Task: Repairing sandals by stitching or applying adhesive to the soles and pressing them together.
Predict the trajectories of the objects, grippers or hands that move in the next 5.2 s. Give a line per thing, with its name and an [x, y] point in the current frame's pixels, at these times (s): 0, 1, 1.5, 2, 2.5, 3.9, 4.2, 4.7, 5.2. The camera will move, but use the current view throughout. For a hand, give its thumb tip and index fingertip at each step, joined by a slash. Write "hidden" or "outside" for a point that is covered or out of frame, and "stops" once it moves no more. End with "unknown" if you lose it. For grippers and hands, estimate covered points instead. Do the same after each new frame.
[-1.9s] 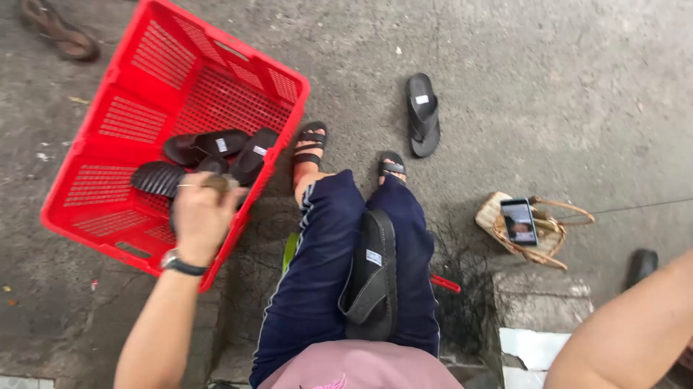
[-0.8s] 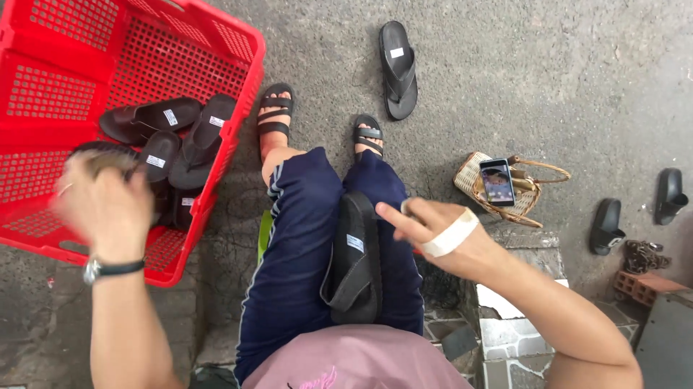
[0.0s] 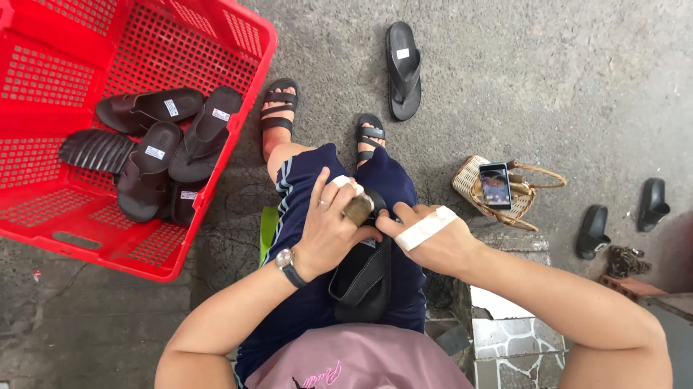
black flip-flop sandal: [363, 270] [370, 271] [381, 280] [372, 256] [370, 258] [364, 260] [368, 259] [374, 276] [396, 273]
wooden-handled stitching awl: [398, 220] [414, 234] [394, 231] [400, 221] [405, 212] [389, 217] [385, 224] [378, 238] [433, 212]
left hand: [388, 234]/[364, 203] [383, 237]/[371, 205] [344, 245]/[342, 216] [323, 217]/[314, 214] [364, 204]/[359, 210] [353, 221]/[357, 210] [367, 225]/[363, 203] [349, 244]/[347, 200] [387, 210]/[380, 199]
right hand: [400, 229]/[384, 217] [401, 251]/[392, 231] [386, 243]/[386, 238] [483, 188]/[477, 163] [393, 215]/[382, 199] [387, 219]/[380, 212] [437, 224]/[410, 209] [378, 243]/[365, 238] [424, 204]/[425, 215]

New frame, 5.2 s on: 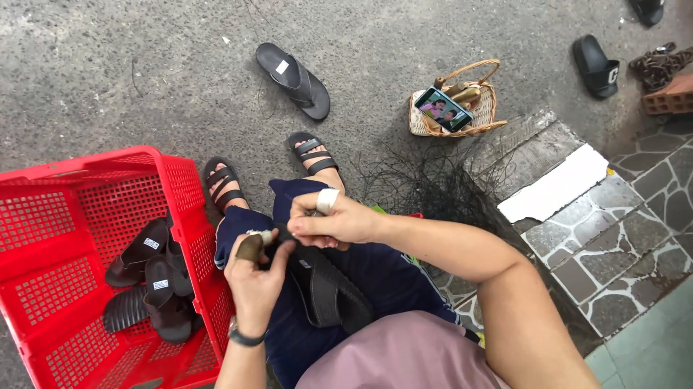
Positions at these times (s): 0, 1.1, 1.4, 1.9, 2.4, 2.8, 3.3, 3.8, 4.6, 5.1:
black flip-flop sandal: [328, 286] [309, 285] [294, 297] [299, 285] [321, 291] [321, 272] [349, 255] [335, 241] [333, 243] [328, 243]
wooden-handled stitching awl: [306, 224] [306, 233] [273, 246] [289, 229] [311, 212] [358, 275] [381, 270] [360, 263] [354, 279] [351, 289]
left hand: [288, 240]/[274, 236] [215, 208]/[233, 218] [266, 268]/[258, 271] [265, 280]/[228, 255] [308, 264]/[269, 231] [351, 284]/[322, 275] [367, 284]/[345, 278] [351, 272]/[340, 281] [351, 273]/[342, 256] [332, 298]/[320, 269]
right hand: [290, 224]/[303, 230] [289, 235]/[272, 234] [274, 248]/[262, 243] [289, 227]/[277, 238] [314, 237]/[287, 241] [353, 278]/[342, 279] [372, 274]/[366, 264] [354, 267]/[345, 257] [402, 279]/[376, 266] [337, 292]/[332, 295]

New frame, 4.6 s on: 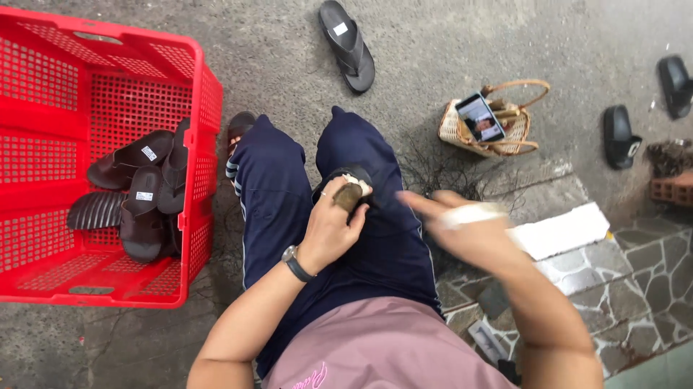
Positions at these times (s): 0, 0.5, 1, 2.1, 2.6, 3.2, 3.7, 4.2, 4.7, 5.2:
wooden-handled stitching awl: [375, 213] [370, 220] hidden [403, 181] [379, 201] [373, 196] [381, 203] [397, 186] [373, 188] [376, 181]
left hand: [371, 209]/[368, 188] [347, 224]/[345, 190] [185, 190]/[180, 188] [216, 163]/[188, 165] [356, 221]/[338, 150] [363, 208]/[347, 160] [362, 215]/[345, 164] [364, 205]/[345, 156] [362, 201]/[342, 174] [353, 199]/[350, 180]
right hand: [428, 223]/[403, 205] [354, 220]/[349, 220] [654, 175]/[613, 166] [395, 202]/[383, 182] [377, 204]/[369, 200] [370, 194]/[374, 203] [381, 205]/[381, 204] [392, 193]/[365, 180] [377, 196]/[370, 186] [374, 191]/[364, 178]

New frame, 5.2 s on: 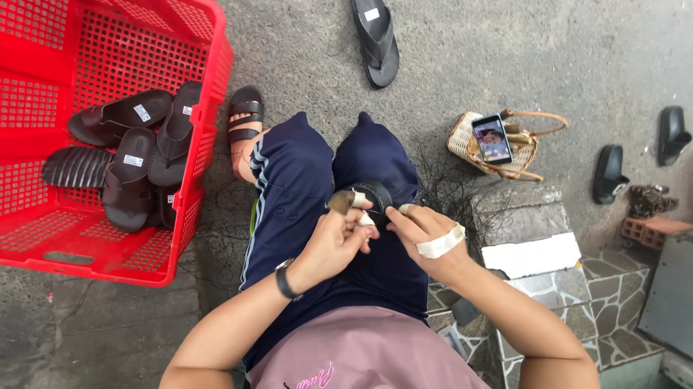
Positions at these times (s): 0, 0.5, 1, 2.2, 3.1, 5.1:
black flip-flop sandal: [369, 203] [367, 206] [360, 213] [350, 219] [350, 219] hidden
wooden-handled stitching awl: [398, 215] [405, 233] [403, 242] [686, 201] [391, 219] hidden
left hand: [373, 228]/[372, 208] [380, 232]/[366, 212] [353, 259]/[357, 221] [192, 175]/[172, 171] [332, 221]/[324, 221] unknown
right hand: [394, 223]/[388, 211] [384, 240]/[380, 235] [386, 237]/[385, 236] outside [382, 236]/[361, 224] unknown

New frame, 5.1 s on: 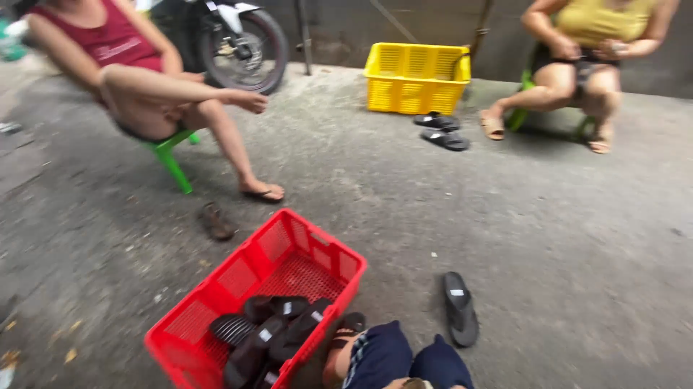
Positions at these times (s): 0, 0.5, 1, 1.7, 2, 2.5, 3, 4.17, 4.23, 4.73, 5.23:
black flip-flop sandal: hidden hidden outside [414, 385] outside outside outside outside [416, 388] stops
wooden-handled stitching awl: hidden hidden hidden [433, 383] outside outside outside outside outside outside hidden

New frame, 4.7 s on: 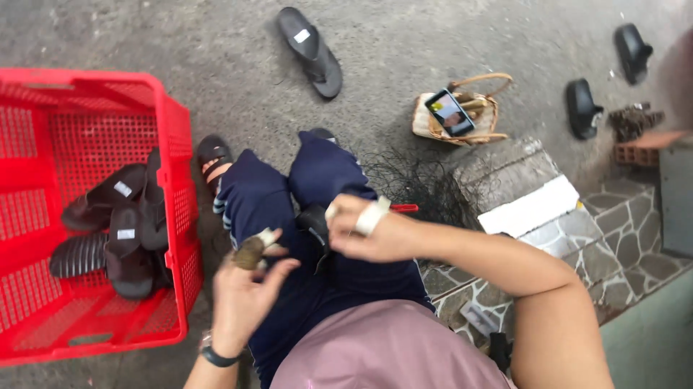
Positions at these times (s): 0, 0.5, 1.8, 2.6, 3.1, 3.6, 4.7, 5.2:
black flip-flop sandal: [314, 230] [314, 230] [310, 234] [287, 272] [323, 264] [332, 269] [338, 280] [344, 291]
wooden-handled stitching awl: [344, 225] hidden [345, 213] [382, 268] [370, 273] [371, 272] [391, 307] [392, 294]
left hand: [292, 263]/[279, 241] [278, 248]/[264, 226] [335, 255]/[304, 209] [354, 276]/[360, 254] [353, 295]/[343, 291] [357, 300]/[356, 293] [348, 307]/[346, 288] [355, 330]/[349, 319]
right hand: [332, 242]/[337, 243] [369, 194]/[352, 175] [345, 219]/[327, 222] [376, 275]/[369, 265] [369, 279]/[361, 269] [366, 277]/[362, 267] [369, 324]/[369, 310] [360, 307]/[371, 295]

